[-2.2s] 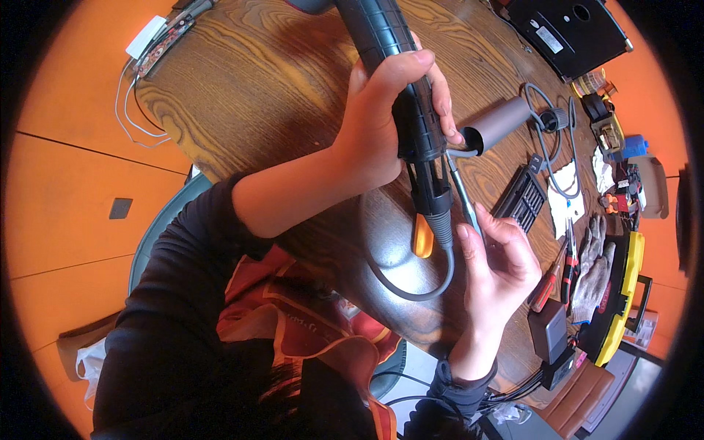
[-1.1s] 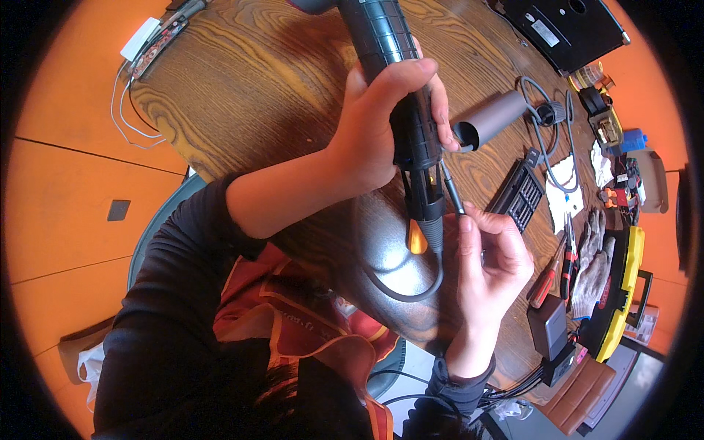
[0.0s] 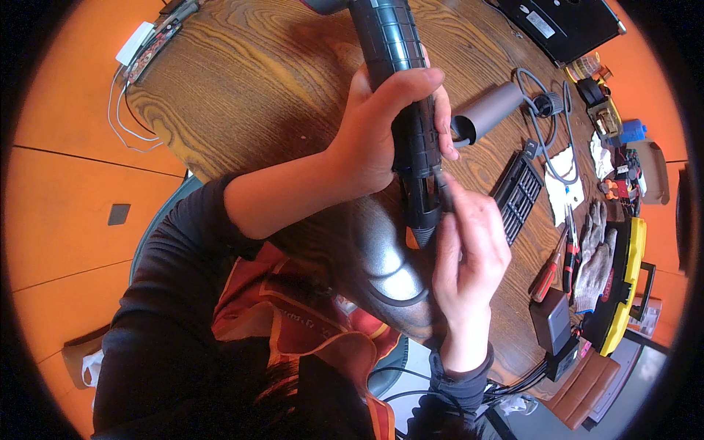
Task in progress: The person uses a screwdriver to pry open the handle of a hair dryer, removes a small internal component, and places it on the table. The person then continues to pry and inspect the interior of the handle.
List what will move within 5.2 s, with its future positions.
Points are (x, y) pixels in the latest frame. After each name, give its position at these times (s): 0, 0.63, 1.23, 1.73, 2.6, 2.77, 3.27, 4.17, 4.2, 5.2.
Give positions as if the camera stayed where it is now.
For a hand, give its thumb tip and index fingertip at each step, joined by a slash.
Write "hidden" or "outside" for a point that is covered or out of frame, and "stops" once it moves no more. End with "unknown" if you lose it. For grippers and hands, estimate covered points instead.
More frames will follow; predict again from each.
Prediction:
hair dryer with black handle: (412, 119) (396, 97) (402, 104) (404, 107) (408, 113) (403, 106) (406, 110) (429, 153) (429, 154) (430, 162)
slim grey precision screwdriver: (445, 195) (448, 197) (446, 200) (446, 199) (451, 203) (448, 200) (449, 196) (498, 232) (498, 232) (488, 248)
left hand: (425, 66)/(432, 93) (394, 32)/(421, 84) (406, 42)/(429, 97) unknown
right hand: (450, 216)/(450, 183) (448, 217)/(451, 182) (450, 217)/(452, 189) (450, 216)/(453, 188) (443, 217)/(445, 202) (449, 212)/(450, 197) (446, 209)/(451, 195) (449, 208)/(450, 202) (447, 208)/(448, 204) (446, 211)/(453, 209)

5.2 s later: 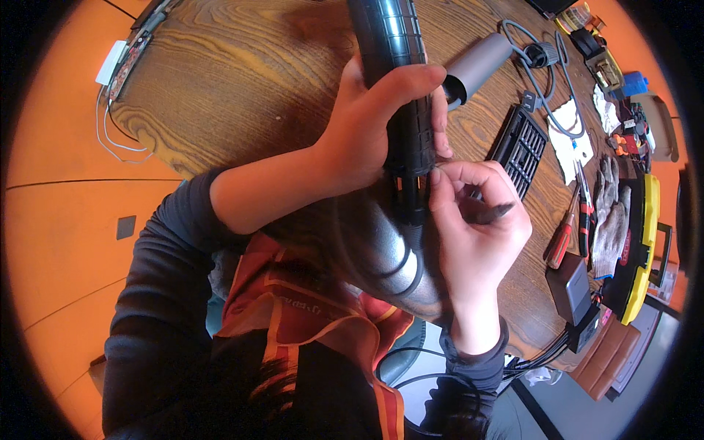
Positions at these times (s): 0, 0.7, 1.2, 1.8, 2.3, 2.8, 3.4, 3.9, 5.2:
hair dryer with black handle: (408, 121) (410, 124) (412, 125) (411, 122) (409, 114) (412, 129) (417, 118) (420, 112) (420, 118)
slim grey precision screwdriver: (491, 213) (500, 213) (499, 200) (499, 215) (503, 201) (487, 201) (463, 258) (505, 214) (498, 225)
left hand: (432, 69)/(435, 89) (437, 69)/(439, 90) (445, 75)/(445, 99) (440, 70)/(445, 94) (425, 54)/(430, 61) (447, 81)/(445, 106) (436, 58)/(439, 71) (438, 50)/(438, 65) (444, 54)/(445, 68)
right hand: (439, 176)/(446, 172) (442, 185)/(447, 182) (443, 178)/(443, 175) (441, 181)/(448, 175) (439, 178)/(443, 172) (440, 179)/(438, 174) (456, 187)/(462, 173) (454, 175)/(462, 172) (454, 181)/(466, 174)

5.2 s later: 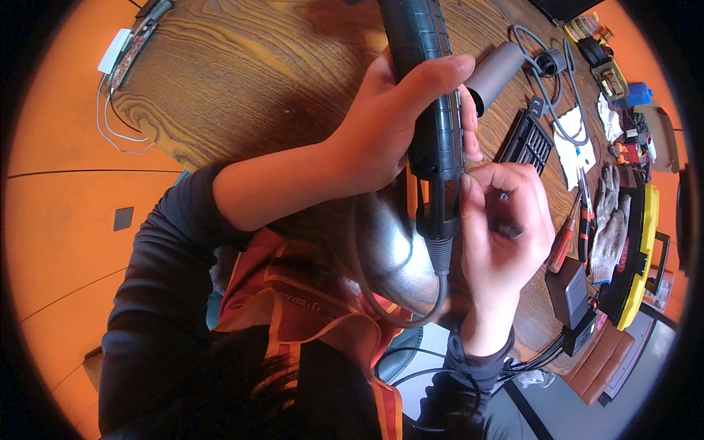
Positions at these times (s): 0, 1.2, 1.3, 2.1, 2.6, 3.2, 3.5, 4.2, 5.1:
hair dryer with black handle: (436, 119) (389, 14) (389, 15) (381, 12) (384, 13) (391, 23) stops
slim grey precision screwdriver: (506, 229) (549, 191) (548, 173) (480, 161) (476, 160) (468, 155) (486, 154) (491, 159) (499, 149)
left hand: (464, 57)/(461, 70) outside outside outside outside outside/(408, 2) outside outside outside
right hand: (464, 183)/(477, 177) (580, 200)/(536, 158) (551, 178)/(521, 154) (475, 183)/(497, 147) (472, 182)/(493, 146) (479, 182)/(483, 145) (497, 180)/(507, 147) (506, 180)/(510, 159) (515, 183)/(521, 166)

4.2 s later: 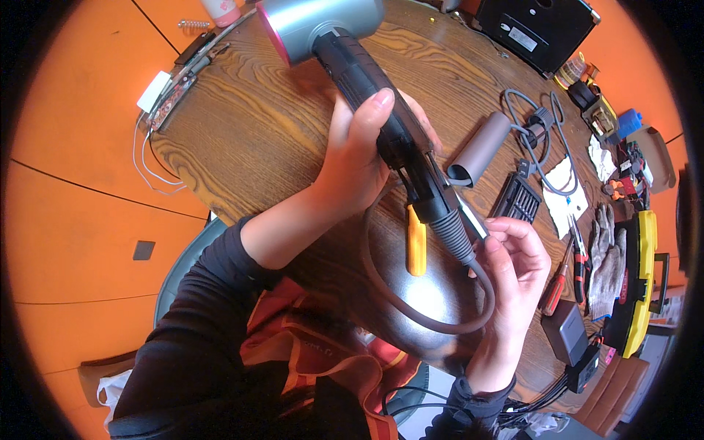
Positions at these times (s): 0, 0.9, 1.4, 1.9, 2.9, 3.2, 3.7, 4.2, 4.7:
slim grey precision screwdriver: (474, 221) (481, 212) (480, 212) (493, 211) (492, 209) (493, 210) (494, 209) (499, 207) (534, 204)
tiny metal screw: hidden hidden hidden hidden hidden hidden hidden (433, 134) (488, 139)
left hand: (383, 89)/(399, 70) (372, 80)/(397, 71) (374, 82)/(398, 71) (374, 80)/(396, 71) (372, 81)/(393, 68) (367, 80)/(392, 69) (365, 75)/(390, 71) (364, 75)/(391, 78) (352, 75)/(400, 96)
right hand: (487, 237)/(490, 219) (495, 239)/(499, 224) (496, 237)/(500, 221) (501, 233)/(521, 219) (506, 235)/(537, 219) (503, 235)/(539, 218) (504, 238)/(541, 221) (508, 237)/(545, 223) (539, 222)/(564, 217)

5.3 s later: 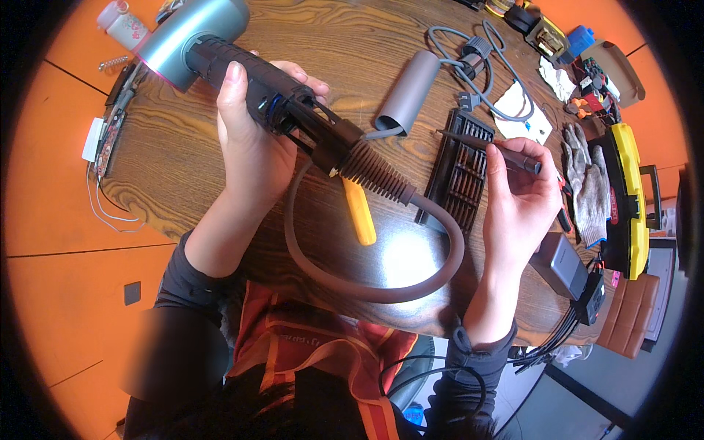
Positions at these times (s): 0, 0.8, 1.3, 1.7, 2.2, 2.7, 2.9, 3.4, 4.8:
hair dryer with black handle: (264, 88) (264, 88) (264, 88) (265, 89) (278, 94) (300, 80) (305, 83) (302, 82) (346, 116)
slim grey precision screwdriver: (500, 154) (497, 153) (498, 154) (496, 154) (493, 151) (497, 142) (493, 148) (494, 162) (435, 212)
tiny metal screw: (436, 131) (433, 133) (434, 133) (435, 130) (434, 133) (407, 103) (396, 111) hidden hidden
right hand: (492, 149)/(505, 143) (489, 150)/(500, 145) (486, 149)/(499, 146) (483, 147)/(497, 145) (485, 144)/(498, 143) (532, 161)/(546, 152) (524, 161)/(539, 152) (553, 167)/(550, 162) (409, 181)/(398, 179)

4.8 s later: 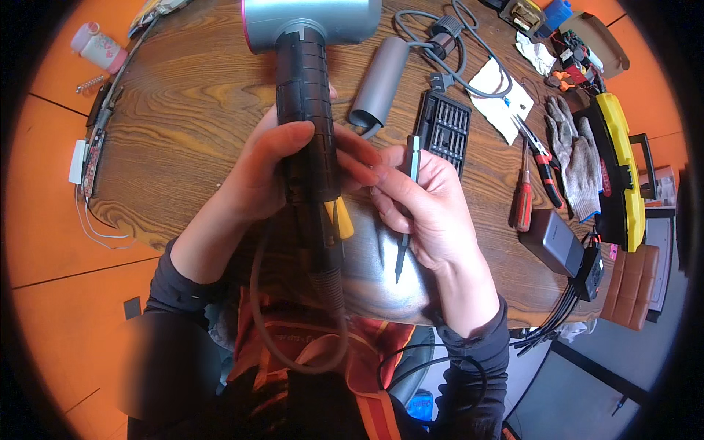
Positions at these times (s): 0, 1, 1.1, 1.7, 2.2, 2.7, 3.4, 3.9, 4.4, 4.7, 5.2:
hair dryer with black handle: (306, 110) (285, 110) (283, 109) (268, 90) (272, 85) (259, 76) (259, 85) (259, 91) (268, 90) (264, 90) (229, 78)
slim grey precision screwdriver: (409, 198) (519, 143) (551, 144) (548, 197) (504, 110) (473, 151) (392, 173) (395, 166) (400, 155) (393, 152) (396, 137)
left hand: (302, 105)/(339, 90) (247, 79)/(308, 74) (241, 76)/(301, 69) (226, 68)/(285, 44) (230, 63)/(292, 50) (266, 71)/(293, 66) (233, 62)/(253, 67) (247, 62)/(242, 66) (244, 63)/(253, 70) (237, 60)/(245, 68) (246, 60)/(226, 65)
right hand: (379, 169)/(368, 168) (508, 142)/(511, 150) (537, 133)/(524, 139) (616, 168)/(565, 139) (573, 157)/(546, 121) (531, 206)/(507, 150) (436, 204)/(424, 175) (441, 208)/(429, 172) (449, 192)/(433, 163) (471, 195)/(441, 177) (435, 165)/(434, 172)

